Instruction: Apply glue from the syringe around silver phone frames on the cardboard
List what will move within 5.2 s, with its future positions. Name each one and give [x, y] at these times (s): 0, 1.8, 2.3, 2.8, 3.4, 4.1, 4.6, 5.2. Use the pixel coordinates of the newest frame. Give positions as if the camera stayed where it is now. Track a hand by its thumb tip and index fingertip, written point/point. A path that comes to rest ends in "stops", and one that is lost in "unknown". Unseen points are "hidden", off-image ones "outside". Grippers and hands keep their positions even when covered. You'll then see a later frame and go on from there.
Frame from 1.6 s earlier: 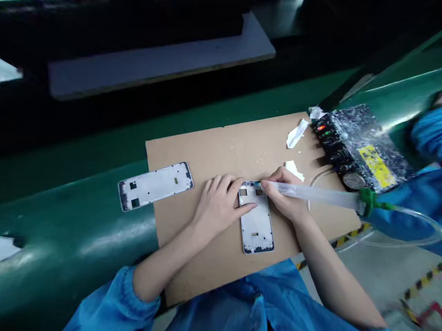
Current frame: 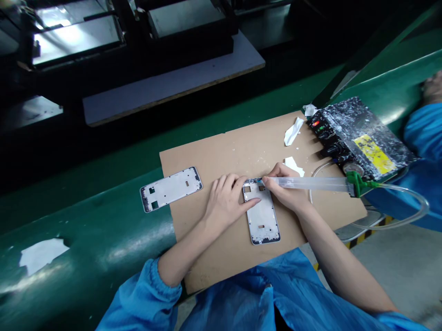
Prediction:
clear glue syringe with green cap: [311, 184] [310, 170] [307, 164] [308, 175] [326, 182] [311, 183] stops
silver phone frame: [261, 211] [259, 93] stops
silver phone frame: [171, 188] hidden hidden [227, 188] [276, 204] [271, 209] stops
left hand: [259, 199]/[247, 181] [226, 149]/[210, 159] unknown
right hand: [263, 179]/[272, 184] [283, 155]/[287, 161] [279, 155]/[292, 158] [281, 159]/[284, 166] [281, 167]/[285, 174] [269, 174]/[276, 181] stops

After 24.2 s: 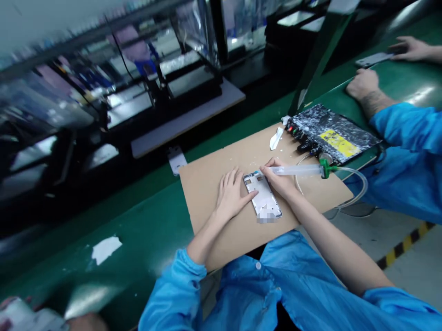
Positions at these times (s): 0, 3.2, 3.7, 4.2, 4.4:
clear glue syringe with green cap: [295, 170] [292, 153] [291, 153] [299, 164] [303, 174]
silver phone frame: [262, 196] hidden hidden hidden [242, 107]
silver phone frame: [178, 160] hidden hidden [255, 188] [251, 195]
right hand: [261, 166]/[268, 172] [269, 147]/[273, 151] [268, 148]/[272, 151] [272, 156]/[274, 159] [264, 166]/[267, 164]

